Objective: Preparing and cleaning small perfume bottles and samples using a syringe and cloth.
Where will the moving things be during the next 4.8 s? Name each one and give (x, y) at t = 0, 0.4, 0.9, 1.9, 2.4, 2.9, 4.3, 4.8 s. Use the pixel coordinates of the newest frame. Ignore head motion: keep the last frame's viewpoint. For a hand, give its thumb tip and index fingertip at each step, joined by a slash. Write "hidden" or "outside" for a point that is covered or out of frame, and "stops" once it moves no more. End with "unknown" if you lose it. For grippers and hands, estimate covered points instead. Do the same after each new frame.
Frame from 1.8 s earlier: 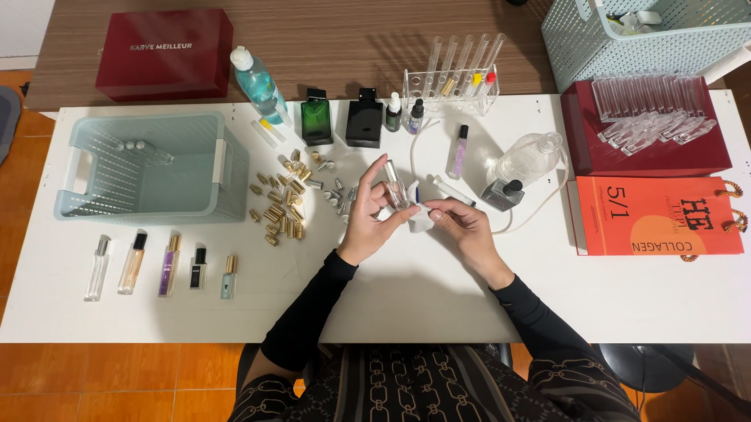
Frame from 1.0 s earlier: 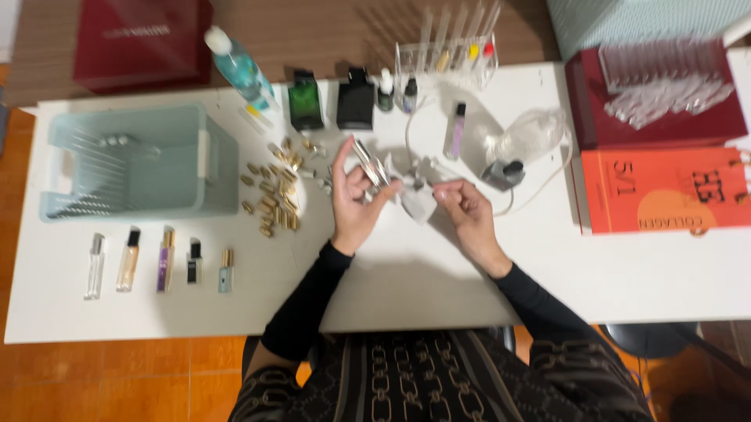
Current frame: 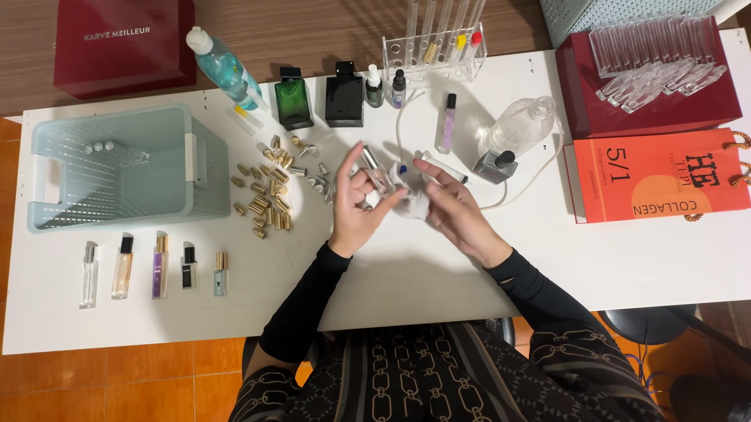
clear glass perfume bottle with silver cap: (378, 171) (356, 163) (394, 190) (343, 152) (413, 176) (410, 182) (404, 178) (404, 185)
white cloth: (411, 199) (405, 191) (401, 186) (393, 175) (419, 180) (411, 188) (407, 184) (404, 194)
left hand: (400, 195)/(356, 144) (382, 184)/(337, 138) (409, 212)/(380, 166) (366, 170)/(319, 125) (423, 198)/(409, 147) (413, 207)/(412, 161) (404, 188)/(403, 152) (399, 195)/(404, 157)
right hand: (436, 180)/(415, 165) (436, 181)/(424, 177) (450, 178)/(424, 174) (405, 184)/(406, 179) (431, 180)/(426, 173) (416, 191)/(410, 185) (407, 196)/(400, 172) (412, 188)/(404, 195)

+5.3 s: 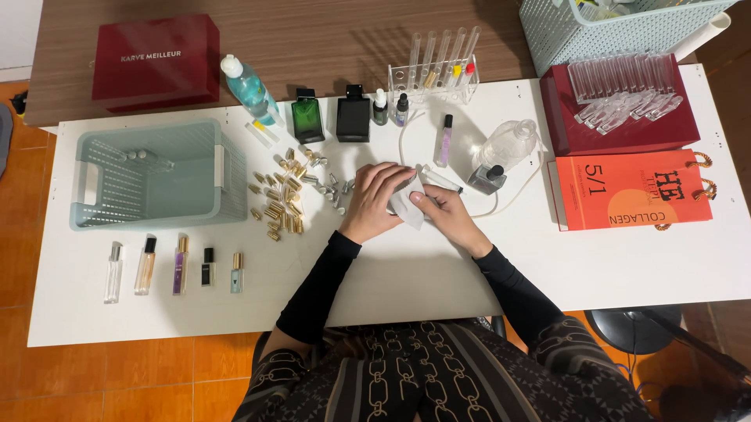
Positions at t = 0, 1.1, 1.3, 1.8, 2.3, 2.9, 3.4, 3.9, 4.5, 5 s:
white cloth: (410, 204) (412, 206) (413, 201) (410, 195) (412, 196) (410, 211) (423, 189) (411, 202) (406, 212) (407, 212)
left hand: (410, 204)/(411, 170) (420, 206)/(416, 171) (416, 207)/(411, 166) (400, 207)/(403, 166) (403, 195)/(401, 167) (407, 193)/(400, 160) (421, 213)/(398, 159) (424, 222)/(409, 167) (407, 209)/(406, 171) (404, 204)/(402, 164)
right hand: (413, 198)/(407, 197) (421, 196)/(420, 207) (419, 201)/(409, 191) (412, 202)/(406, 190) (409, 206)/(406, 189) (418, 200)/(406, 195) (441, 182)/(427, 189) (418, 198)/(415, 209) (412, 210)/(402, 197) (411, 208)/(405, 196)

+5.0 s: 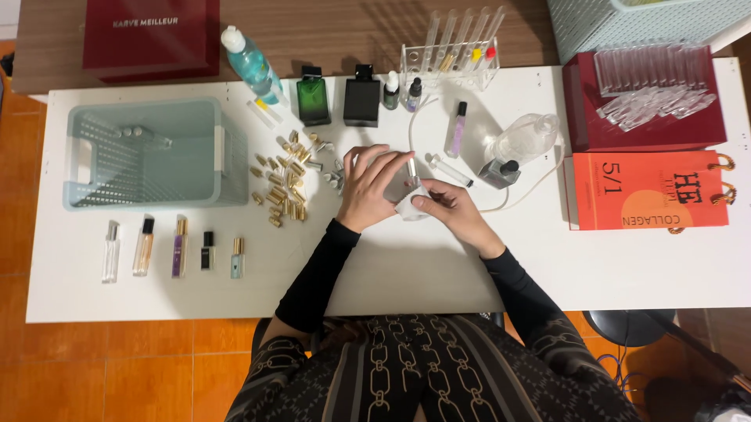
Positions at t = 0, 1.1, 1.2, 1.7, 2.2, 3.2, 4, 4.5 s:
left hand: (409, 196)/(410, 155) (421, 207)/(410, 155) (418, 205)/(406, 153) (424, 211)/(417, 161) (419, 213)/(417, 162) (418, 211)/(417, 161) (419, 210)/(416, 162) (417, 202)/(418, 159)
right hand: (417, 201)/(411, 188) (432, 187)/(431, 183) (426, 192)/(424, 184) (421, 193)/(412, 192) (420, 193)/(419, 198) (424, 192)/(412, 188) (416, 199)/(410, 190) (416, 196)/(416, 193)

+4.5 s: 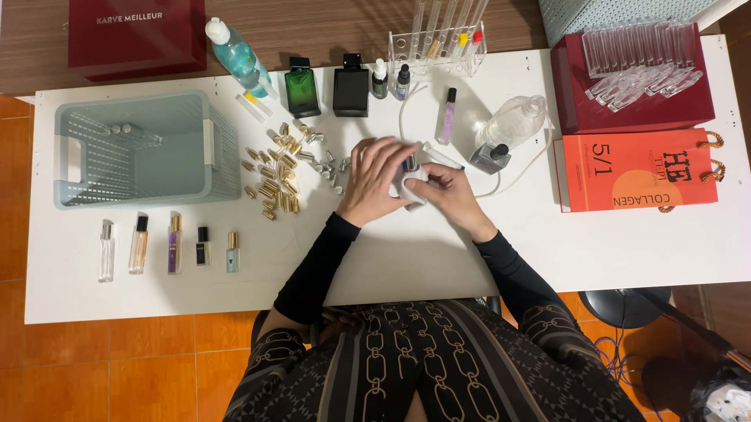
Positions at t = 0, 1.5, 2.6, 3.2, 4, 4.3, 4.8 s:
right hand: (412, 185)/(411, 181) (416, 181)/(414, 168) (418, 182)/(414, 176) (426, 169)/(424, 168) (421, 176)/(423, 182) (416, 185)/(416, 194) (412, 187)/(405, 171)

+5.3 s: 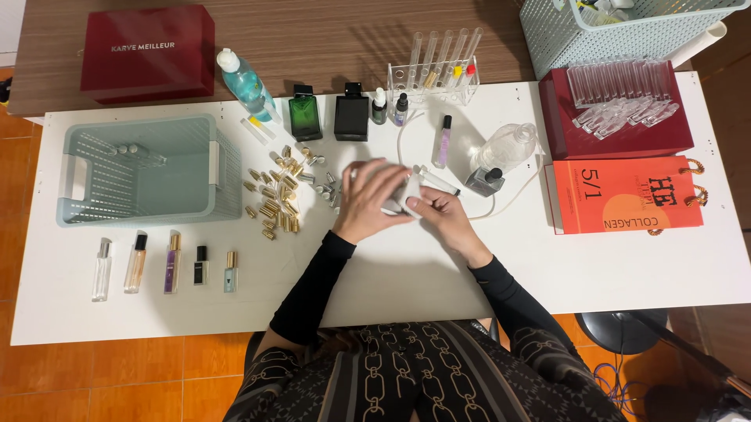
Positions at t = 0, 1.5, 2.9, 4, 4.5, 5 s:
clear glass perfume bottle with silver cap: (411, 193) (413, 195) (421, 203) (416, 208) (413, 199) (414, 200)
white cloth: (412, 195) (413, 188) (427, 203) (425, 202) (425, 189) (421, 192)
left hand: (418, 223)/(407, 173) (425, 216)/(405, 174) (431, 241)/(417, 185) (425, 234)/(406, 178) (423, 223)/(409, 177) (422, 222)/(407, 178)
right hand: (412, 203)/(403, 196) (429, 190)/(426, 188) (431, 195)/(413, 197) (438, 182)/(435, 205) (453, 176)/(437, 186) (444, 179)/(429, 185)

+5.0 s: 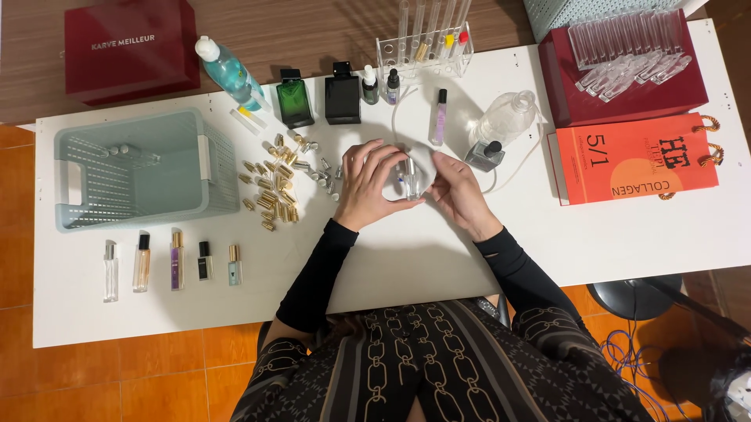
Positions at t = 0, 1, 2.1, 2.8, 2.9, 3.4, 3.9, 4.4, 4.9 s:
clear glass perfume bottle with silver cap: (411, 178) (416, 189) (420, 186) (421, 190) (420, 189) (421, 188) (423, 187) (416, 184) hidden
white cloth: (418, 170) (420, 190) (414, 192) (419, 197) (414, 193) (414, 194) (416, 190) (412, 189) (408, 178)
left hand: (420, 200)/(402, 156) (427, 212)/(413, 165) (427, 205)/(416, 161) (428, 219)/(422, 164) (428, 215)/(418, 165) (429, 215)/(420, 162) (426, 212)/(421, 161) (422, 209)/(410, 162) (422, 201)/(400, 157)
right hand: (440, 155)/(426, 162) (425, 176)/(415, 181) (419, 178)/(408, 179) (419, 177)/(407, 182) (421, 173)/(413, 189) (426, 171)/(411, 179) (421, 172)/(408, 176) (420, 170)/(431, 171) (417, 168)/(413, 148)

